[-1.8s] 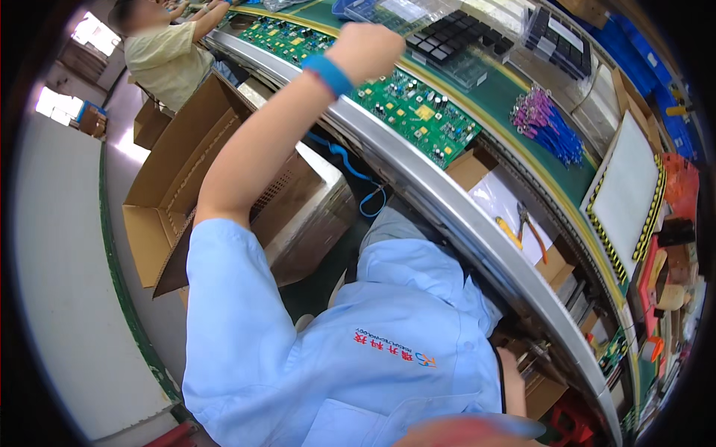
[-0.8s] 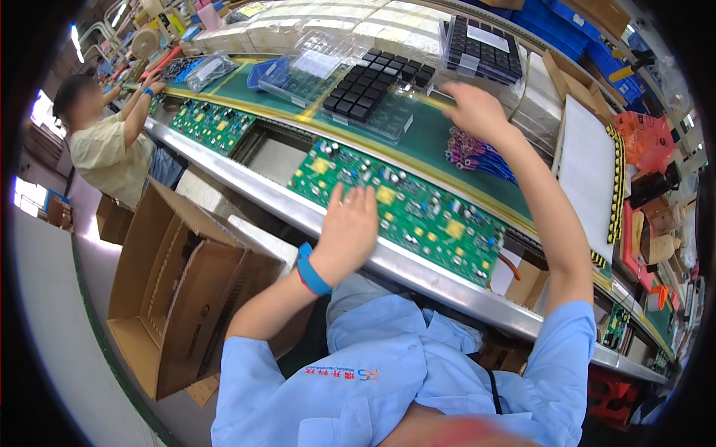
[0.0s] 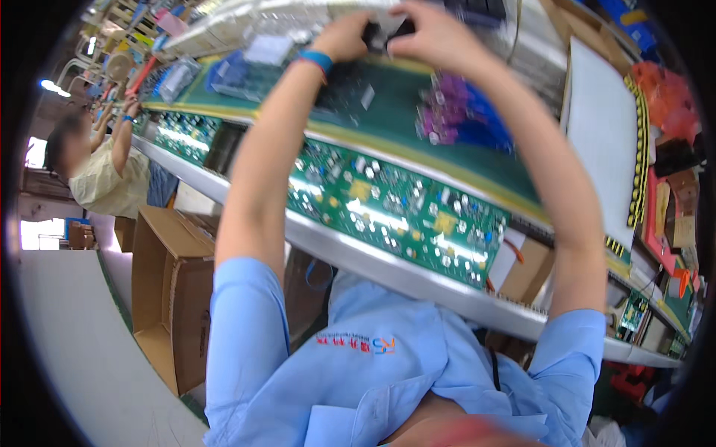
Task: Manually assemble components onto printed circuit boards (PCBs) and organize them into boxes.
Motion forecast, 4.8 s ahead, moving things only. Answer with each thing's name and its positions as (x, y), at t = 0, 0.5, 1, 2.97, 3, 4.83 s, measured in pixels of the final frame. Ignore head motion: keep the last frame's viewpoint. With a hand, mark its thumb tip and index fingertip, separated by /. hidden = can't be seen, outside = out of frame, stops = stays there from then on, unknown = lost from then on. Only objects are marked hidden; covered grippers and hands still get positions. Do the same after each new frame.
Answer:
black cube relay: (401, 31) (504, 177) (442, 240) (446, 257) stops
black cube relay: hidden (524, 189) (451, 260) (467, 262) (466, 263) (490, 276)
black cube relay: hidden hidden hidden (316, 199) (315, 200) (373, 226)
right hand: (402, 43)/(398, 18) (496, 198)/(490, 162) (441, 258)/(432, 216) (470, 277)/(461, 234) (470, 277)/(460, 233) (603, 386)/(612, 372)

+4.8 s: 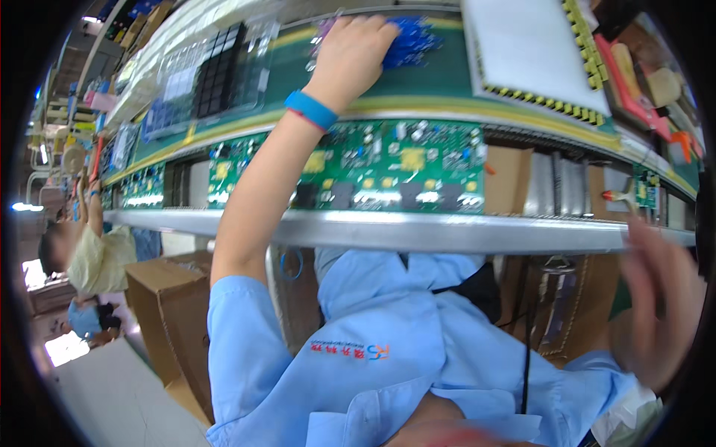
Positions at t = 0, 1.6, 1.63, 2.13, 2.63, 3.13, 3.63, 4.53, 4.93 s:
blue wire with ring terminal: hidden (387, 108) (388, 110) (380, 92) (373, 77) (397, 131) (365, 92) (389, 97) (389, 97)
blue wire with ring terminal: hidden hidden hidden hidden (380, 74) (394, 133) hidden hidden hidden
yellow and black transformer: hidden hidden hidden hidden (556, 28) (474, 141) (470, 141) (492, 136) (492, 136)
yellow and black transformer: hidden hidden hidden hidden outside (508, 149) (482, 143) (424, 134) (382, 141)
left hand: (386, 42)/(398, 33) (375, 107)/(383, 100) (375, 108)/(382, 102) (398, 118)/(410, 110) (391, 131)/(392, 124) (412, 101)/(429, 84) (340, 73)/(326, 72) (298, 116)/(290, 116) (299, 114)/(298, 108)

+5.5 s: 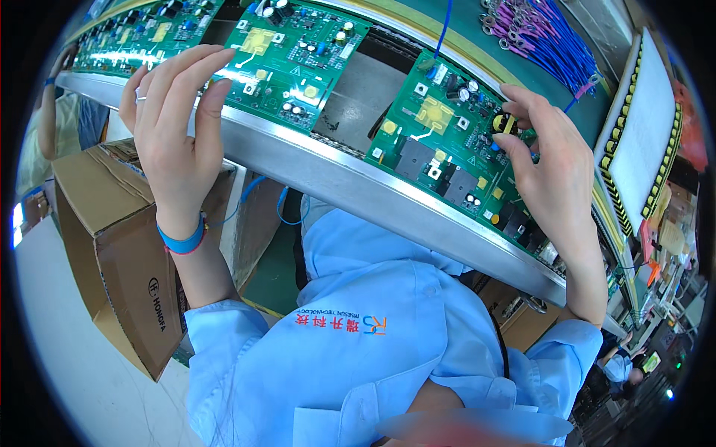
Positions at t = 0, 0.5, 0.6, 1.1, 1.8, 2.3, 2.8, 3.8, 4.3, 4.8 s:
green circuit board: (526, 210) (526, 210) (526, 210) (555, 221) (544, 210) (550, 210) (506, 185) stops
green circuit board: (445, 136) (445, 136) (445, 136) (496, 159) (478, 142) (487, 148) (490, 143) stops
green circuit board: (289, 61) (289, 61) (289, 61) (277, 59) (300, 57) (310, 63) (299, 58) stops
green circuit board: (168, 34) (179, 39) (189, 31) (188, 38) (205, 40) (221, 39) stops
green circuit board: hidden (109, 66) (112, 56) (131, 45) (140, 42) (156, 31) (170, 44) stops
yellow and black transformer: (503, 124) (518, 141) (518, 141) (518, 141) (518, 141) (518, 141) hidden hidden hidden hidden
left hand: (221, 76)/(232, 54) (136, 71)/(116, 57) (144, 49)/(126, 42) (168, 42)/(148, 41) (175, 63)/(163, 37) (186, 67)/(182, 34) outside outside outside outside
right hand: (509, 136)/(505, 89) (437, 171)/(397, 130) (393, 181)/(344, 141) (422, 205)/(401, 156) (413, 172)/(407, 140) (446, 170)/(445, 146) (365, 188)/(373, 139) (356, 57)/(363, 34) stops

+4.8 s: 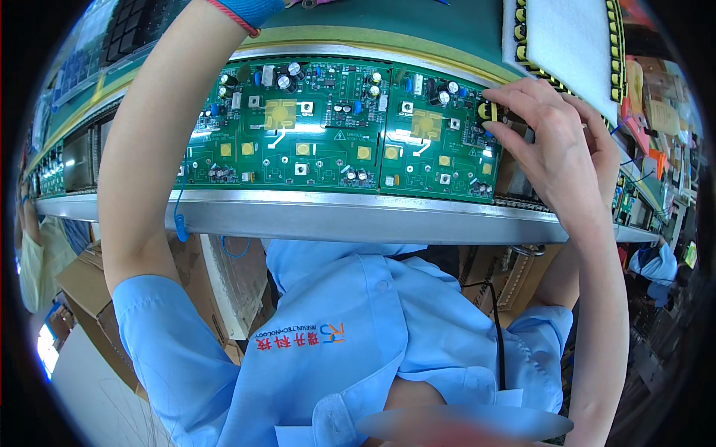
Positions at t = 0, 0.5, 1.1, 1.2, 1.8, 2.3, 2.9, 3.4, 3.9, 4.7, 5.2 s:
blue wire with ring terminal: hidden hidden (430, 206) (423, 213) (380, 100) (413, 169) (427, 197) (440, 166) (344, 36) (428, 77) (427, 96)
blue wire with ring terminal: hidden hidden (421, 212) (414, 221) (413, 199) (411, 177) (421, 203) (432, 172) (337, 42) hidden hidden
left hand: outside outside (384, 150)/(403, 144) (379, 171)/(397, 159) (337, 111)/(351, 89) (352, 149)/(376, 140) (374, 177)/(394, 155) (399, 183)/(415, 139) (346, 56)/(353, 14) (394, 56)/(400, 52) (421, 76)/(403, 71)
right hand: (501, 129)/(500, 99) (508, 128)/(503, 97) (502, 123)/(496, 92) (505, 126)/(499, 95) (550, 118)/(539, 78) (498, 123)/(504, 94) (498, 124)/(500, 98) (538, 121)/(538, 83) (629, 112)/(636, 101) (613, 98)/(616, 82) (622, 109)/(623, 90)

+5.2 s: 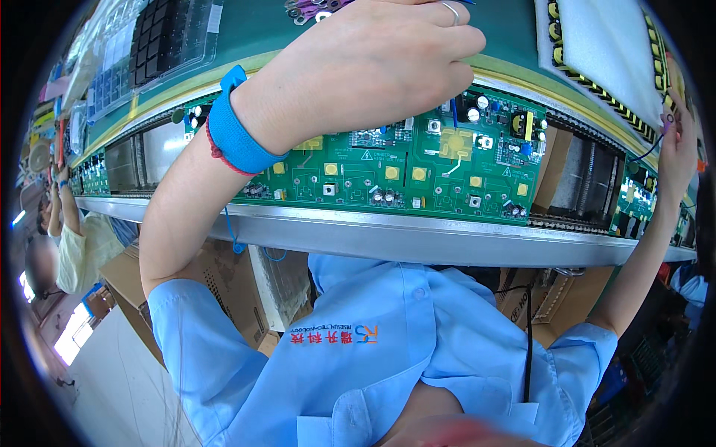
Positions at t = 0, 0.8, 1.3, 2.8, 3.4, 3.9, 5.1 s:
blue wire with ring terminal: (454, 112) (432, 74) stops
blue wire with ring terminal: hidden (476, 93) hidden hidden hidden hidden (278, 75)
yellow and black transformer: hidden (662, 103) (380, 98) stops
left hand: (449, 87)/(428, 82) (431, 27)/(491, 13) (234, 57)/(219, 60) (284, 75)/(284, 64) (144, 86)/(123, 63) (156, 73)/(146, 40) (98, 47)/(110, 10)
right hand: (672, 118)/(672, 95) (662, 123)/(662, 91) (399, 113)/(373, 72) (464, 107)/(439, 46) (174, 72)/(148, 52) (172, 58)/(176, 38) (464, 217)/(450, 172)

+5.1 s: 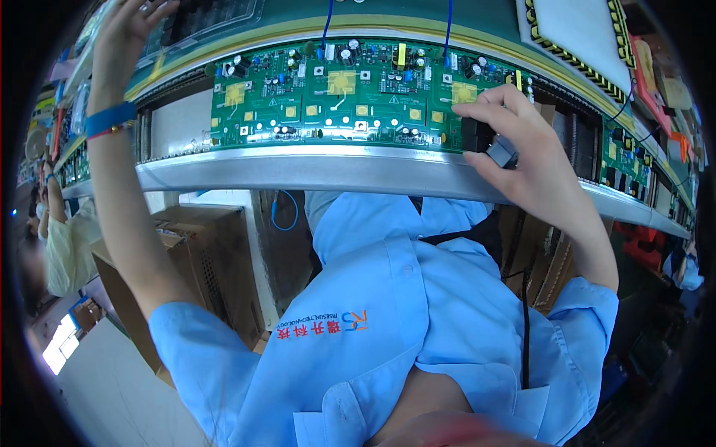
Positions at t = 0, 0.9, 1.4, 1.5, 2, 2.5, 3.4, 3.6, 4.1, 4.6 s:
green circuit board: (479, 98) (479, 98) (479, 98) (479, 98) (479, 98) (479, 98) (479, 98) (479, 98) (506, 110) (571, 135)
green circuit board: (366, 93) (366, 93) (366, 93) (366, 93) (366, 93) (366, 93) (366, 93) (366, 93) (398, 94) (494, 108)
black cube relay: (502, 152) (525, 151) (526, 144) (512, 139) stops
black cube relay: hidden hidden (334, 115) (329, 113) (321, 113) (336, 125) (332, 127) (329, 125) (367, 128) (480, 139)
left hand: outside (374, 140)/(392, 101) (351, 148)/(375, 87) (353, 148)/(363, 77) (325, 139)/(337, 79) (324, 141)/(347, 103) (322, 143)/(344, 107) (322, 143)/(344, 105) (353, 137)/(382, 109) (467, 145)/(491, 123)
right hand: (476, 152)/(462, 106) (504, 172)/(508, 136) (526, 168)/(519, 114) (519, 162)/(509, 112) (517, 158)/(495, 100) (515, 161)/(508, 117) (517, 167)/(515, 134) unknown

